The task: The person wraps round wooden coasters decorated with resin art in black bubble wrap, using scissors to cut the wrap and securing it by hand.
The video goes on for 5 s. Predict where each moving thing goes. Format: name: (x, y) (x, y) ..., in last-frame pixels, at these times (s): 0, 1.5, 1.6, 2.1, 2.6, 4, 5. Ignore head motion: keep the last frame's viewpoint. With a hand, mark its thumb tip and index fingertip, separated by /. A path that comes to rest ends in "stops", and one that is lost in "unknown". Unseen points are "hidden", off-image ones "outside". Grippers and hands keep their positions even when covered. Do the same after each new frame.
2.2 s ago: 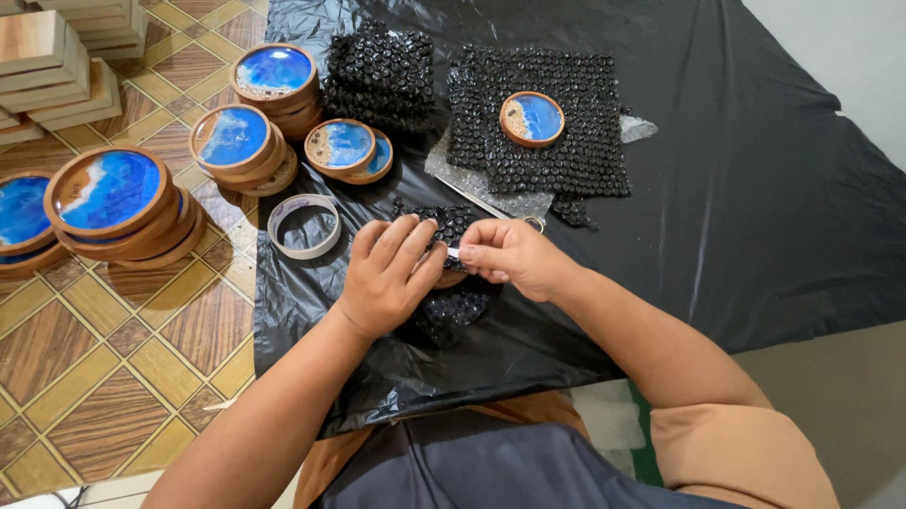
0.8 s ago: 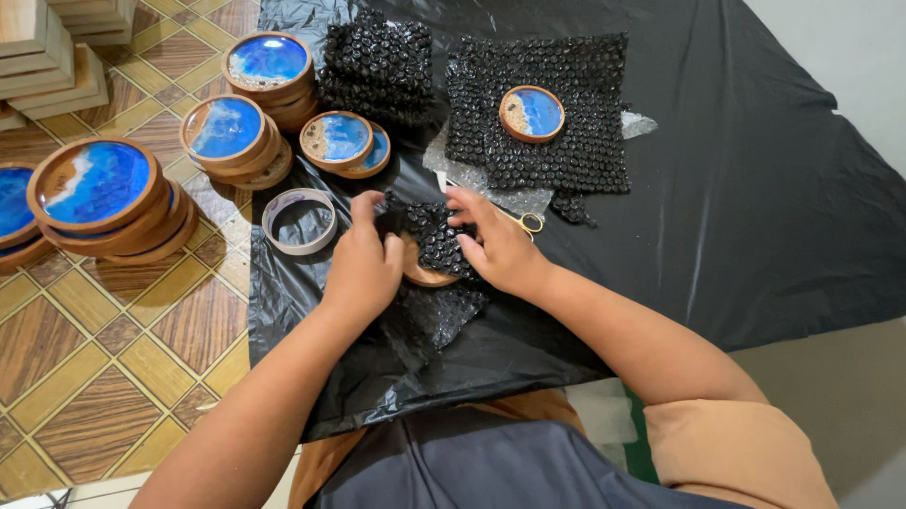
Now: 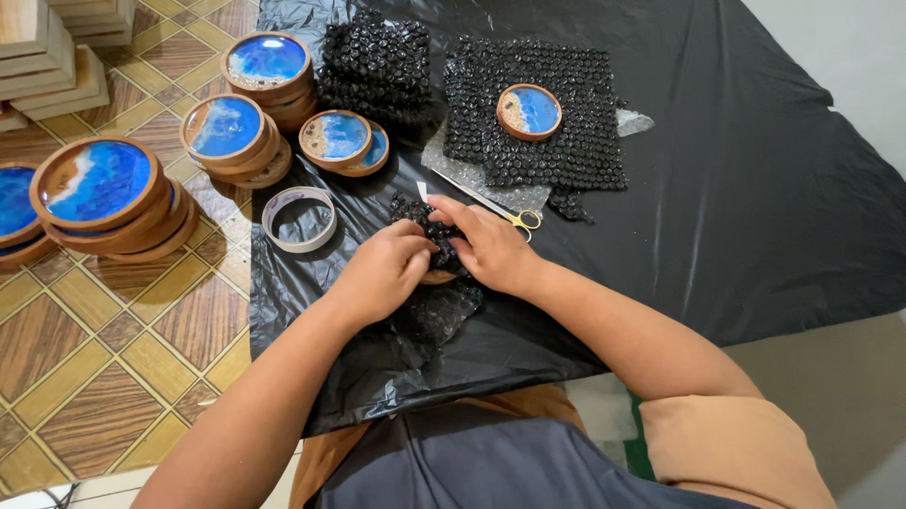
small strip of white tape: (422, 191) (434, 193) (438, 179) (434, 170) (434, 191) (435, 216) (432, 217)
left hand: (427, 252)/(432, 256) (427, 269)/(407, 265) (429, 276)/(407, 262) (418, 238)/(412, 208) (428, 242)/(433, 222) (426, 251)/(436, 229) (414, 233)/(387, 220)
right hand: (453, 241)/(430, 197) (439, 236)/(440, 202) (438, 228)/(443, 190) (438, 226)/(440, 181) (447, 217)/(440, 200) (439, 211)/(446, 210) (462, 212)/(468, 199)

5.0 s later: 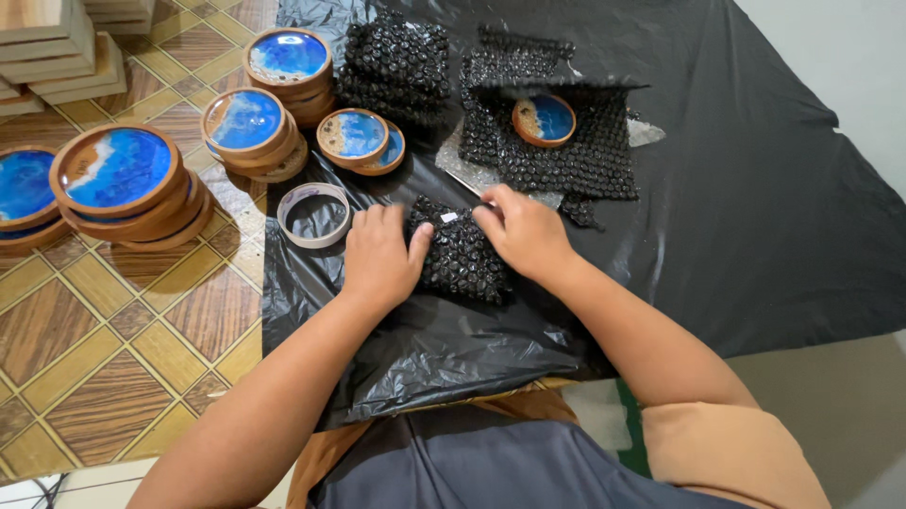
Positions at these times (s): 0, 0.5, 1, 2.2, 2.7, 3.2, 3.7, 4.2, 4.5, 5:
black bubble wrap sheet: (459, 254) (447, 246) (432, 208) (404, 29) (394, 42) stops
small strip of white tape: (449, 216) (440, 210) (418, 175) hidden hidden hidden hidden hidden hidden hidden
small blue resin coaster: (544, 120) (544, 120) (544, 120) (544, 120) (544, 120) (544, 120) (541, 114) (543, 119) (546, 120) (566, 107)
black bubble wrap sheet: (571, 146) (571, 146) (571, 146) (571, 146) (571, 146) (571, 146) (571, 146) (571, 146) (589, 107) (613, 96)
left hand: (430, 232)/(404, 217) (422, 227)/(398, 213) (390, 199)/(367, 190) (390, 205)/(403, 200) (392, 204)/(405, 201) (403, 209)/(415, 204) (413, 217)/(424, 210) (454, 266)/(430, 263) (506, 135)/(490, 139) (523, 107)/(518, 106)
right hand: (478, 213)/(485, 201) (465, 239)/(476, 195) (460, 236)/(459, 195) (435, 25)/(440, 31) (436, 51)/(447, 24) (499, 168)/(503, 163) (501, 169)/(515, 135) (516, 155)/(528, 133) (517, 151)/(551, 115) (545, 123)/(587, 98)

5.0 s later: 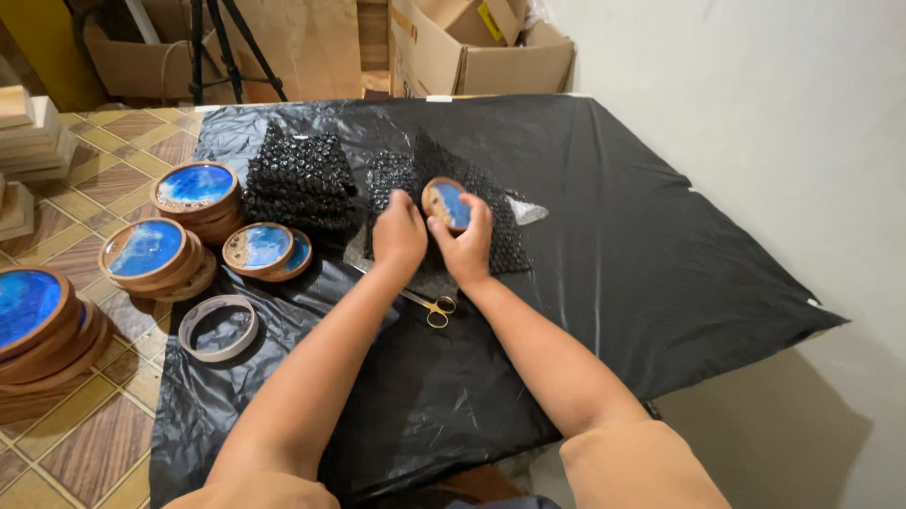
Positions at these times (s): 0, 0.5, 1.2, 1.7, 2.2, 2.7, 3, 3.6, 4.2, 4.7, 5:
small blue resin coaster: (449, 205) (457, 198) (434, 217) stops
black bubble wrap sheet: (477, 195) (348, 164) (261, 374) (287, 338) (327, 349) (328, 364) (325, 362) (330, 384) (309, 380) (312, 376) (328, 382)
large blue resin coaster: (20, 308) (20, 308) (20, 308) (20, 308) (20, 308) (20, 308) (20, 308) (20, 308) (16, 305) (184, 263) (352, 301)
left hand: (413, 209)/(409, 208) (349, 170)/(347, 167) (232, 265)/(214, 233) (363, 277)/(369, 271) (368, 302)/(373, 286) (371, 354)/(360, 319) (352, 337)/(334, 299) (305, 301)/(303, 301) (69, 295)/outside (224, 272)/(162, 249) (376, 320)/(329, 270)
right hand: (431, 221)/(461, 197) (436, 217)/(471, 189) (423, 242)/(429, 216) (422, 243)/(428, 217) (423, 244)/(427, 216) (425, 242)/(431, 213) (369, 290)/(362, 251) (326, 391)/(318, 339) (328, 392)/(307, 340) (325, 391)/(308, 338) (341, 340)/(335, 316)

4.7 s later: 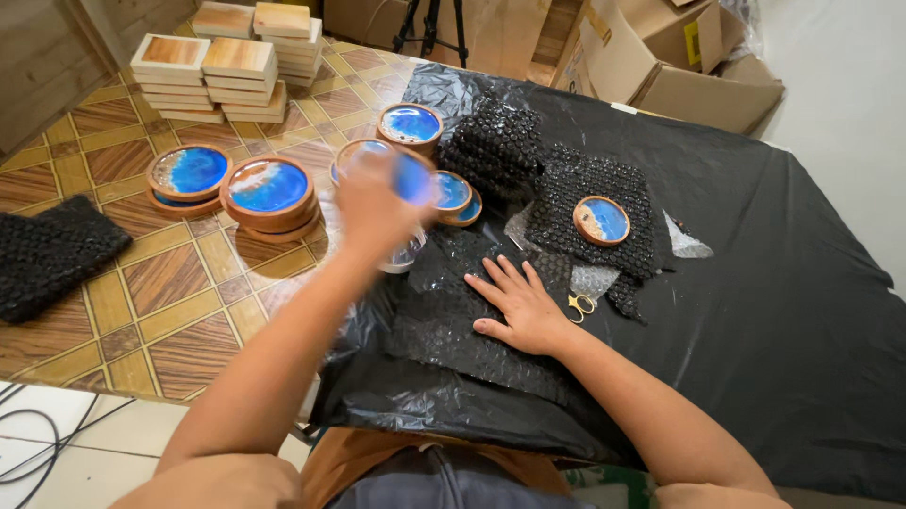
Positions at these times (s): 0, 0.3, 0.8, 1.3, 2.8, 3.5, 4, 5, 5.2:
black bubble wrap sheet: (478, 311) (490, 321) (490, 321) (493, 325) (467, 337) stops
large blue resin coaster: (396, 181) (507, 264) (507, 274) (502, 269) (493, 309) (481, 319) stops
tall stack of large resin coasters: (269, 195) (269, 195) (269, 195) (269, 195) (282, 198) (279, 197) (286, 219) (349, 248) (349, 248)
left hand: (436, 197)/(401, 162) (544, 286)/(517, 228) (539, 308)/(516, 226) (455, 273)/(457, 272) (240, 173)/(242, 194) (228, 164)/(224, 194) (244, 190)/(245, 213) (211, 161)/(208, 179) (170, 167)/(119, 185)
right hand: (472, 329)/(468, 280) (495, 292)/(493, 270) (533, 264)/(523, 243) (532, 278)/(522, 269) (472, 331)/(463, 307) (292, 175)/(317, 191) (291, 199)/(323, 210) (299, 193)/(305, 165) (234, 174)/(242, 157)

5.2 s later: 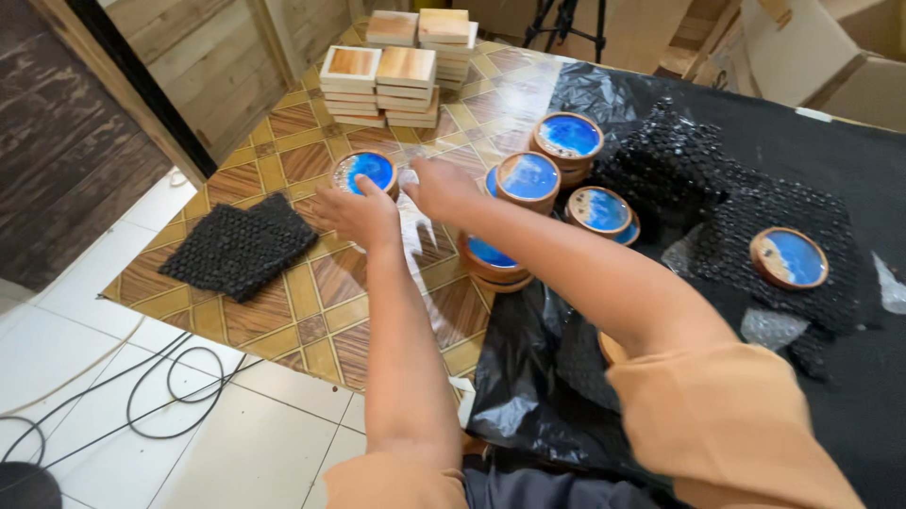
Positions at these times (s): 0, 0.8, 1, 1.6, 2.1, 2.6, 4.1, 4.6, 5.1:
black bubble wrap sheet: (586, 368) (586, 368) (586, 368) (586, 368) (586, 368) (586, 368) (654, 354) stops
large blue resin coaster: (612, 348) (612, 348) (612, 348) (612, 348) (612, 348) (612, 348) (637, 339) (642, 331) (646, 332)
short stack of large resin coasters: (364, 177) (389, 209) (396, 208) (502, 205) (507, 213) (524, 219) stops
left hand: (357, 178)/(316, 191) (361, 196)/(357, 211) (372, 196)/(366, 214) (493, 194)/(467, 206) (492, 196)/(471, 207) (670, 272)/(654, 256) (633, 279)/(637, 240) (622, 272)/(628, 239) (640, 278)/(630, 222)
right hand: (407, 186)/(413, 168) (400, 202)/(420, 194) (406, 200)/(423, 202) (525, 202)/(524, 194) (527, 215)/(530, 211) (633, 271)/(623, 254) (657, 392)/(659, 311) (652, 382)/(661, 306) (654, 384)/(660, 309)

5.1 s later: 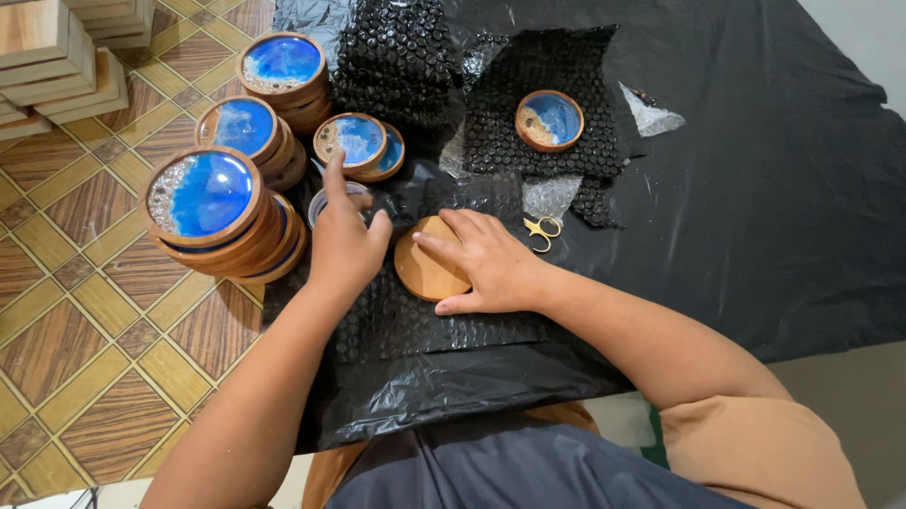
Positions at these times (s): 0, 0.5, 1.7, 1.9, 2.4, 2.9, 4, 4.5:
large blue resin coaster: (435, 259) (434, 258) (439, 265) (439, 265) (439, 265) (439, 265) (453, 276) (444, 286)
left hand: (379, 214)/(338, 153) (371, 236)/(346, 141) (401, 207)/(413, 201) (408, 219)/(406, 209) (383, 200)/(380, 199) (378, 194)/(372, 197) (441, 268)/(431, 268) (435, 257)/(429, 251)
right hand: (437, 319)/(418, 237) (438, 318)/(417, 239) (432, 231)/(425, 221) (431, 232)/(428, 222) (431, 232)/(436, 227) (436, 231)/(428, 210) (450, 311)/(460, 254) (452, 311)/(457, 253)

